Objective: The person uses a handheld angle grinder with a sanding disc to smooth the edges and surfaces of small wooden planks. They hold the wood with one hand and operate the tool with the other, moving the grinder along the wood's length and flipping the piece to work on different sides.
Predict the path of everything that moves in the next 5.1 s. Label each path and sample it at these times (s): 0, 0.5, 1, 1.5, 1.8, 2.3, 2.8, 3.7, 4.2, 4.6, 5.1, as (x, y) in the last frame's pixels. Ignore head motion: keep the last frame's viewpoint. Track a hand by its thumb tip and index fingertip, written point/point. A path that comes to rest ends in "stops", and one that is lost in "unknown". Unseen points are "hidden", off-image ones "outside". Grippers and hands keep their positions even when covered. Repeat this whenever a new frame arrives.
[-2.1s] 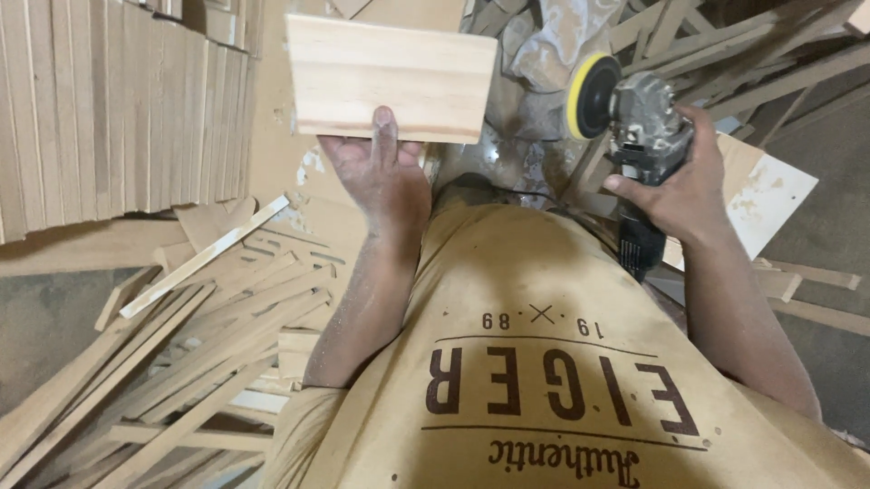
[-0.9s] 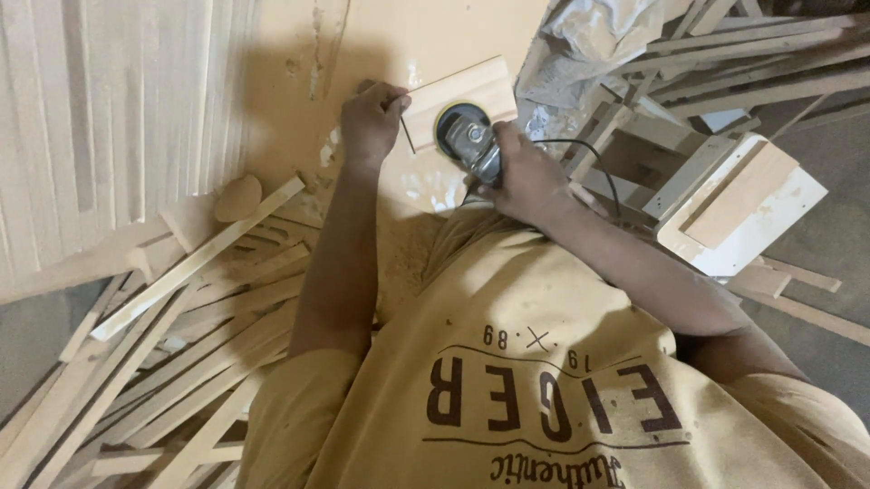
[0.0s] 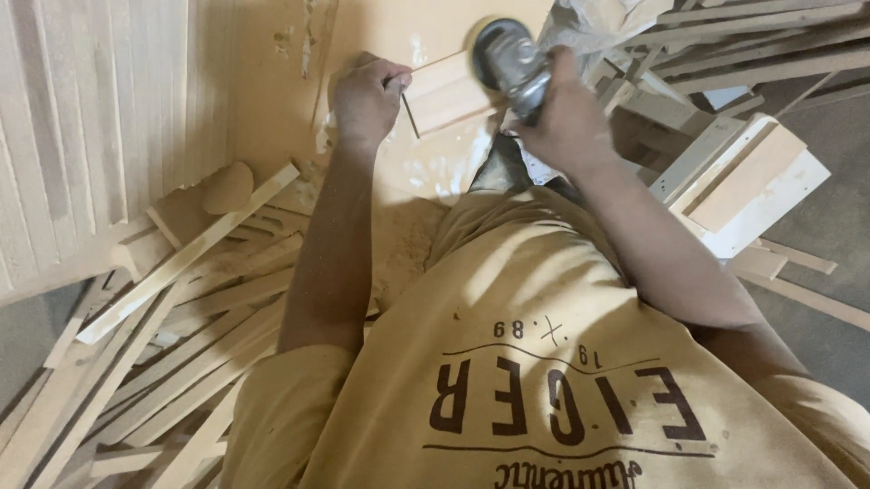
small pale wooden plank with a reddish stripe: (458, 88) (461, 81) (468, 80) (449, 68) (451, 62) (442, 81) (438, 88) (434, 88) (442, 86) (464, 102) (489, 93)
black angle grinder with yellow sanding disc: (526, 87) (501, 136) (625, 165) (624, 153) (614, 148) (528, 129) (512, 85) (497, 94) (542, 118) (620, 166) (640, 176)
left hand: (405, 76)/(408, 75) (403, 73)/(405, 73) (449, 151)/(447, 62) (426, 101)/(399, 35) (456, 123)/(451, 72) (384, 104)/(383, 101) (375, 112)/(387, 107) (373, 113)/(385, 106) (395, 109)/(386, 115) (464, 160)/(460, 146) (502, 125)/(541, 103)
right hand: (498, 127)/(542, 70) (491, 177)/(523, 113) (588, 179)/(646, 140) (591, 170)/(644, 131) (577, 167)/(632, 126) (513, 169)/(540, 101) (503, 124)/(526, 61) (497, 139)/(511, 72) (531, 152)/(558, 93) (588, 182)/(643, 139) (605, 184)/(666, 150)

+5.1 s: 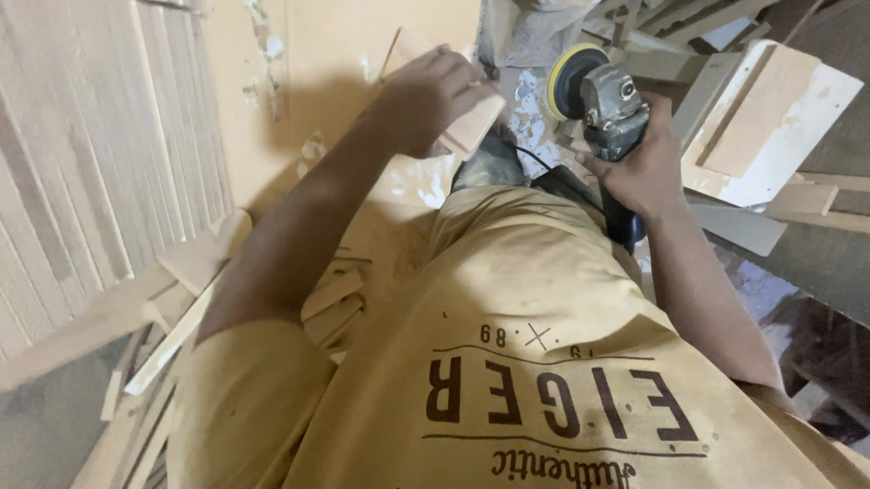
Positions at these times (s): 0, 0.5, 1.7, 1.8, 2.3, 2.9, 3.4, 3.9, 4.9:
small pale wooden plank with a reddish stripe: (442, 92) (534, 149) (549, 151) (550, 145) outside outside stops
black angle grinder with yellow sanding disc: (616, 136) (640, 121) (647, 124) (649, 123) (637, 134) (587, 99) (509, 99) (516, 63) (494, 117)
left hand: (464, 119)/(493, 89) (585, 187)/(571, 145) (566, 143)/(524, 18) (576, 132)/(513, 13) outside outside outside outside outside
right hand: (581, 152)/(636, 104) (603, 134)/(661, 93) (607, 133)/(671, 100) (610, 135)/(673, 98) (601, 146)/(660, 108) (573, 103)/(594, 70) (499, 91)/(517, 61) (504, 51)/(526, 27) (487, 111)/(507, 98)

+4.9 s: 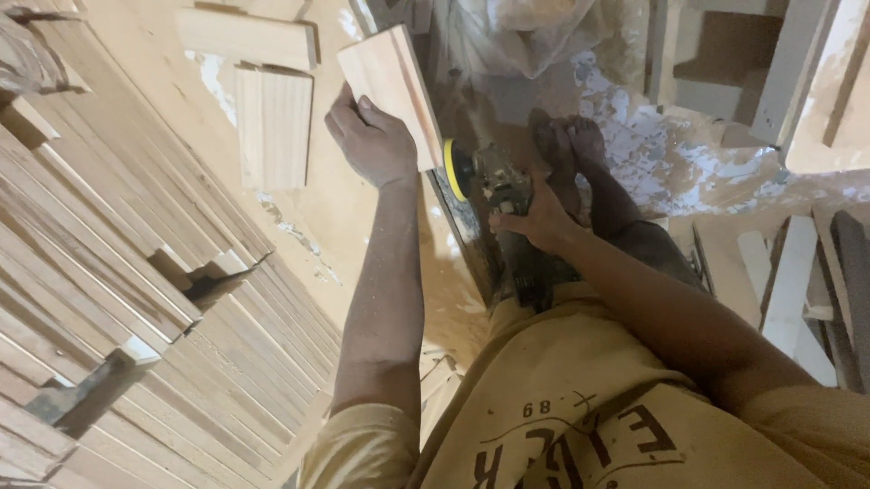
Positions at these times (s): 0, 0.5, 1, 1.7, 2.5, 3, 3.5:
small pale wooden plank with a reddish stripe: (393, 99) (399, 84) (395, 126) stops
black angle grinder with yellow sanding disc: (508, 206) (601, 179) (599, 159) (411, 265) (384, 260) (372, 262) (371, 267)
left hand: (359, 102)/(349, 89) (442, 88)/(357, 73) (516, 240)/(461, 178) (465, 344)/(423, 299) (438, 277)/(409, 290) (424, 269)/(396, 288) (419, 275)/(395, 290)
right hand: (491, 218)/(522, 169) (588, 178)/(611, 139) (610, 135)/(572, 119) (381, 242)/(390, 244) outside unknown

